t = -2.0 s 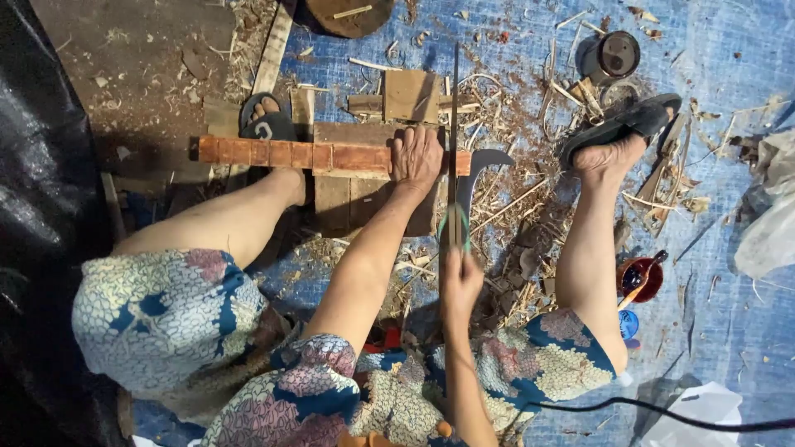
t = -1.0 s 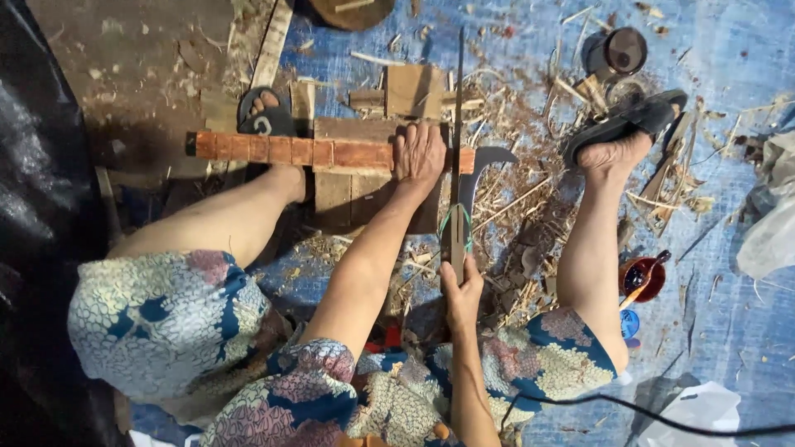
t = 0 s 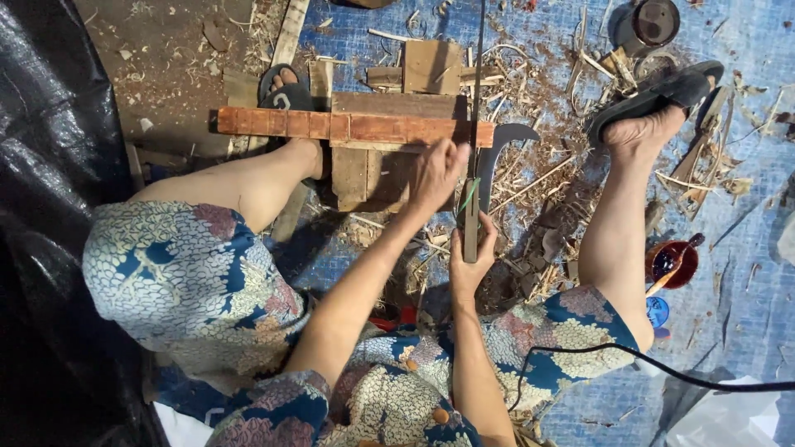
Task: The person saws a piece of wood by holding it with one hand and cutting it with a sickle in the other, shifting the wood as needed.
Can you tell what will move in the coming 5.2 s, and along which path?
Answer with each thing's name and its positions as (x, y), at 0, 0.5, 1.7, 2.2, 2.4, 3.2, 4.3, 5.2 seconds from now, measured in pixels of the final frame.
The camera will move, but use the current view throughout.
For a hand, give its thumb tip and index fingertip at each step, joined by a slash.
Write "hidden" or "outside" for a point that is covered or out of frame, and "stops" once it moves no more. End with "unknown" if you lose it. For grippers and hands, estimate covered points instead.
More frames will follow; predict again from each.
wooden-handled hand saw: (476, 130) (476, 140) (478, 138) (483, 133) (481, 131) (474, 114) (471, 169) (472, 156)
left hand: (464, 148)/(455, 159) (478, 209)/(471, 212) (452, 251)/(455, 244) (445, 151)/(440, 153) (467, 119)/(460, 116) (457, 103)/(450, 108) (459, 111)/(451, 115) (458, 110)/(450, 114)
right hand: (453, 229)/(479, 212) (450, 230)/(483, 215) (462, 245)/(470, 242) (464, 236)/(470, 238) (463, 228)/(463, 232) (458, 208)/(460, 227) (452, 259)/(451, 273) (452, 251)/(454, 259)

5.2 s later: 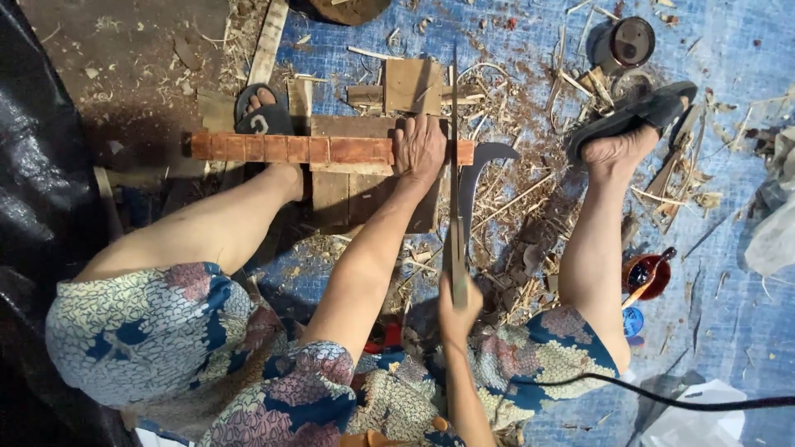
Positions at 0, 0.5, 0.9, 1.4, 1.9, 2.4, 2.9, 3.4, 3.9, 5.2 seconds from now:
wooden-handled hand saw: (456, 176) (457, 150) (454, 168) (448, 192) (456, 154) (454, 181) (458, 207) (454, 199) (456, 195) (451, 202)
right hand: (437, 273)/(440, 281) (442, 245)/(445, 255) (436, 266)/(440, 275) (429, 282)/(426, 297) (442, 244)/(444, 257) (438, 269)/(440, 289) (451, 302)/(451, 319) (445, 287)/(441, 298) (441, 291)/(442, 290) (436, 293)/(435, 307)

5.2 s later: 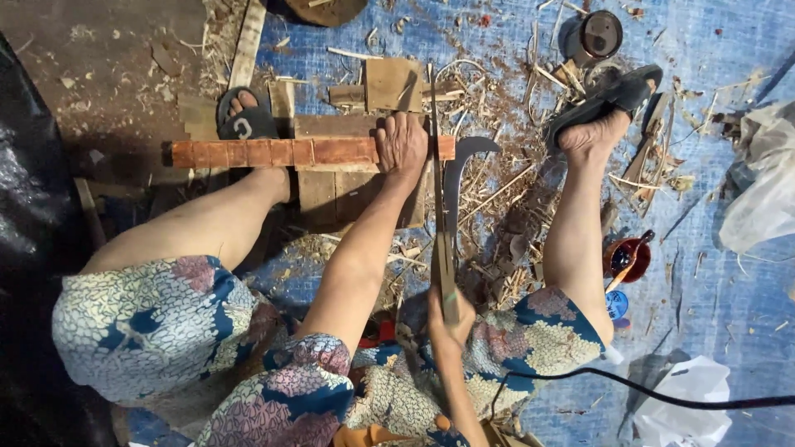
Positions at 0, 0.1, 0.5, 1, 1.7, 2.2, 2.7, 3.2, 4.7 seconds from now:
wooden-handled hand saw: (439, 195) (439, 162) (441, 195) (454, 208) (456, 215) (452, 217) (451, 213) (449, 203) (443, 184)
left hand: (418, 122)/(413, 128) (418, 121)/(413, 127) (422, 119)/(415, 121) (381, 119)/(379, 128) (409, 153)/(413, 139) (415, 159)/(417, 148) (418, 154)/(416, 144) (418, 145)/(417, 129) (422, 121)/(417, 120)
right hand: (429, 286)/(429, 300) (432, 248)/(434, 261) (431, 292)/(429, 298) (440, 303)/(440, 307) (448, 310)/(443, 310) (445, 316)/(443, 306) (441, 311)/(443, 306) (442, 298)/(441, 288) (435, 271)/(440, 260)

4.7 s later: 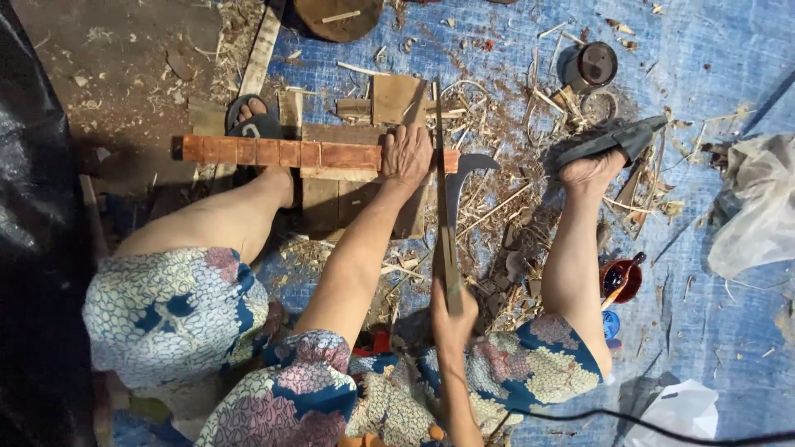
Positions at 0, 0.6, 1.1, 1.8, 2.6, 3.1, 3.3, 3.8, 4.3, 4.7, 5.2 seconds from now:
wooden-handled hand saw: (443, 199) (447, 221) (442, 219) (440, 224) (439, 225) (445, 230) (446, 236) (464, 178) (440, 167) (435, 181) (434, 191)
right hand: (434, 282)/(439, 272) (442, 322)/(439, 323) (438, 317)/(436, 315) (430, 328)/(428, 334) (427, 332)/(428, 324) (445, 330)/(438, 335) (438, 339)/(437, 343) (445, 274)/(443, 294) (430, 262)/(430, 276) (420, 278)/(423, 295) (422, 283)/(420, 297)

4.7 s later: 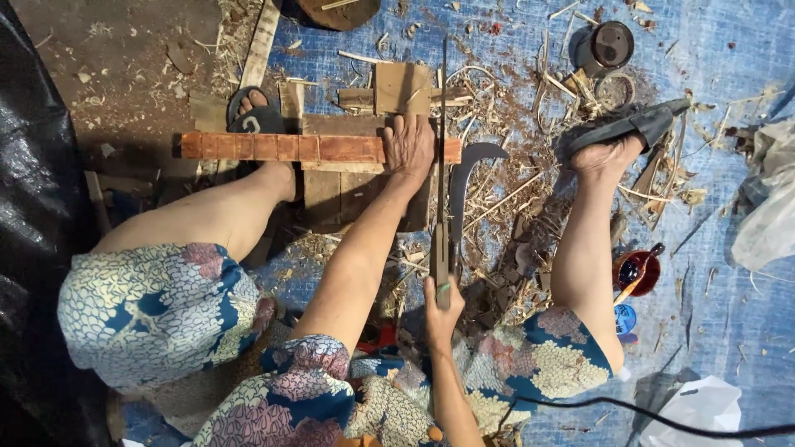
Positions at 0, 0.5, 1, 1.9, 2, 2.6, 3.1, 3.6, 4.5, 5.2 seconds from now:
reddish wooden fretboard strip: (320, 148) (316, 150) (336, 168) (348, 170) (346, 163) (347, 165) (354, 173) (347, 193) (310, 325) (310, 325)
wooden-handled hand saw: (441, 176) (440, 186) (443, 172) (443, 164) (443, 164) (434, 215) (438, 216) (443, 216) (448, 244) (445, 211)
left hand: (430, 124)/(423, 130) (425, 127)/(419, 132) (424, 140)/(419, 139) (427, 140)/(420, 146) (423, 141)/(418, 142) (425, 139)/(418, 144) (423, 140)/(416, 143) (428, 160)/(423, 145) (356, 230)/(334, 205) (361, 211)/(357, 214)
right hand: (426, 275)/(429, 292) (427, 280)/(426, 294) (429, 254)/(433, 275) (427, 246)/(424, 258) (421, 254)/(425, 248) (415, 295)/(417, 289) (424, 300)/(427, 289) (428, 292)/(430, 292) (427, 314)/(432, 319) (424, 289)/(423, 291)

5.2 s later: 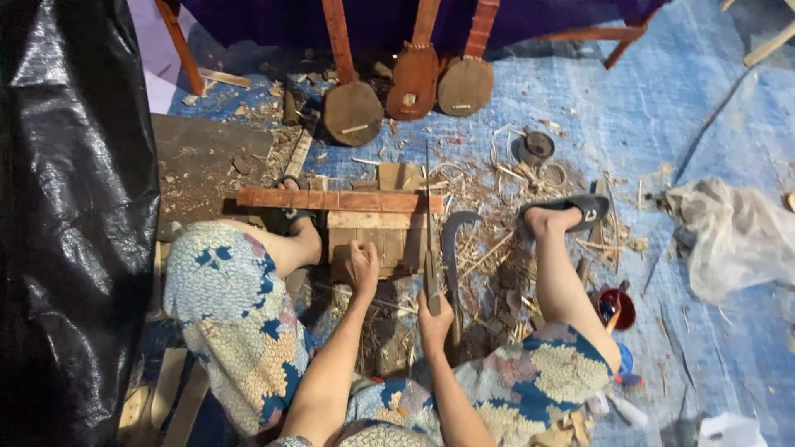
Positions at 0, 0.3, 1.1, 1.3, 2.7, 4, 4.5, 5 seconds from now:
reddish wooden fretboard strip: (339, 200) (345, 187) (360, 183) (356, 186) (349, 178) (353, 170) stops
wooden-handled hand saw: (430, 227) (428, 234) (432, 244) (431, 246) (428, 246) (429, 211) (430, 207) (429, 229)
left hand: (369, 244)/(366, 249) (388, 220)/(385, 207) (405, 214)/(399, 200) (413, 203)/(407, 201) (413, 197)/(407, 203) (413, 200)/(407, 202) stops
right hand: (422, 294)/(421, 297) (420, 298)/(422, 299) (422, 303)/(423, 306) (422, 302)/(424, 306) (427, 309)/(424, 310) (431, 269)/(431, 282) (428, 269)/(427, 283) (427, 298)/(423, 309)

